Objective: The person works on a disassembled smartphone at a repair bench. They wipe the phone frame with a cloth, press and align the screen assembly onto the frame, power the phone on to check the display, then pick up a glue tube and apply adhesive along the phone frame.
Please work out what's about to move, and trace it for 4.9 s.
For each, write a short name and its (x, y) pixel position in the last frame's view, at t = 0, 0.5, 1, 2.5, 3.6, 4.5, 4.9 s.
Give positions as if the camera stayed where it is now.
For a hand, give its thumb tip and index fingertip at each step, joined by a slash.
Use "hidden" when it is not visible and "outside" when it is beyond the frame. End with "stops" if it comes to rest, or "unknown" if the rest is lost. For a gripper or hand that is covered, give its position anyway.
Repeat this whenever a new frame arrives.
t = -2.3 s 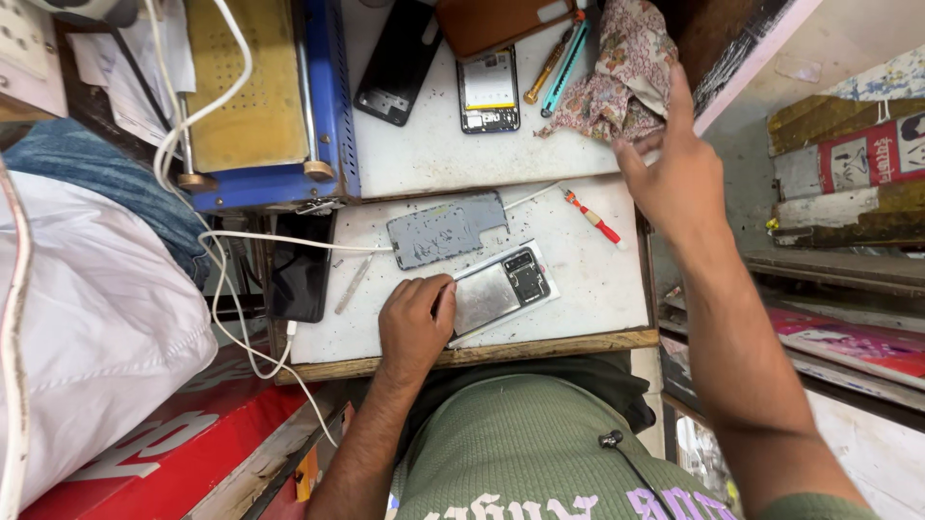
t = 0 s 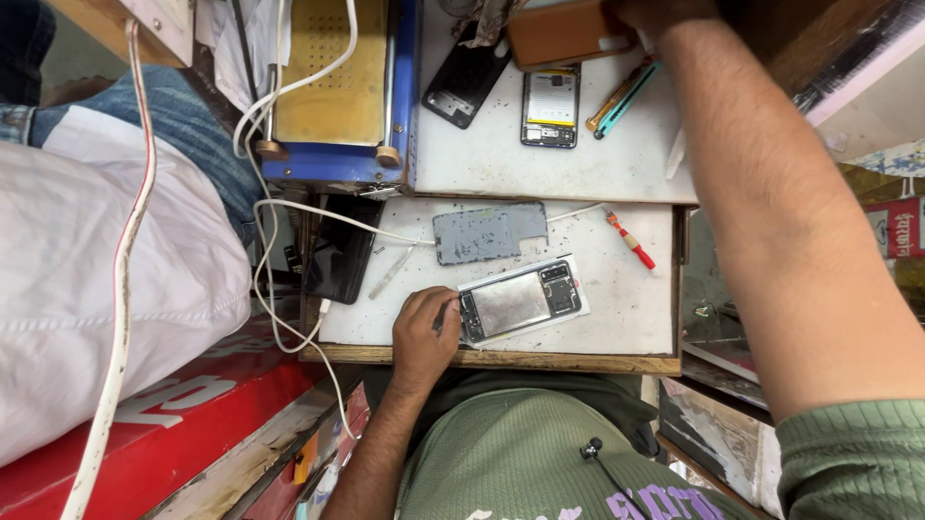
white and red glue tube: hidden (678, 56) (578, 308) (427, 306) (520, 272) (523, 278) (530, 288)
small white glue cap: hidden hidden (657, 305) (586, 321) hidden (601, 342) hidden
disassembled smartphone with silver plate: (517, 302) (519, 301) (511, 283) (513, 294) (521, 299) (526, 299) (518, 290)
left hand: (452, 304)/(450, 293) (493, 338)/(478, 284) (511, 337)/(497, 281) (393, 313)/(407, 294) (514, 276)/(507, 257) (522, 284)/(515, 263) (529, 296)/(522, 276)

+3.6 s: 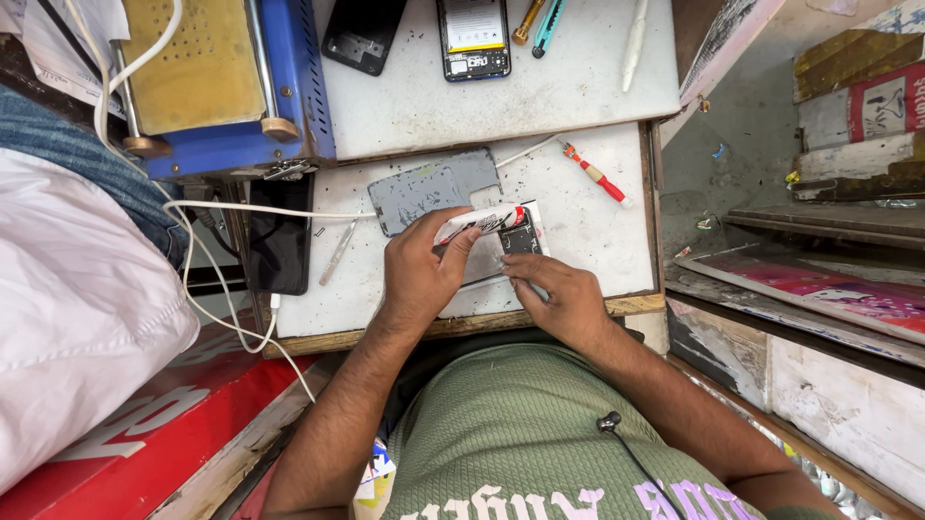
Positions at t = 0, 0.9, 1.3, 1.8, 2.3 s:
white and red glue tube: (480, 224) (483, 231) (492, 240) (497, 249) (497, 257)
left hand: (474, 230)/(464, 210) (483, 237)/(473, 216) (492, 249)/(482, 228) (494, 256)/(485, 237) (496, 265)/(487, 248)
right hand: (515, 283)/(509, 273) (557, 263)/(544, 253) (589, 246)/(576, 235) stops

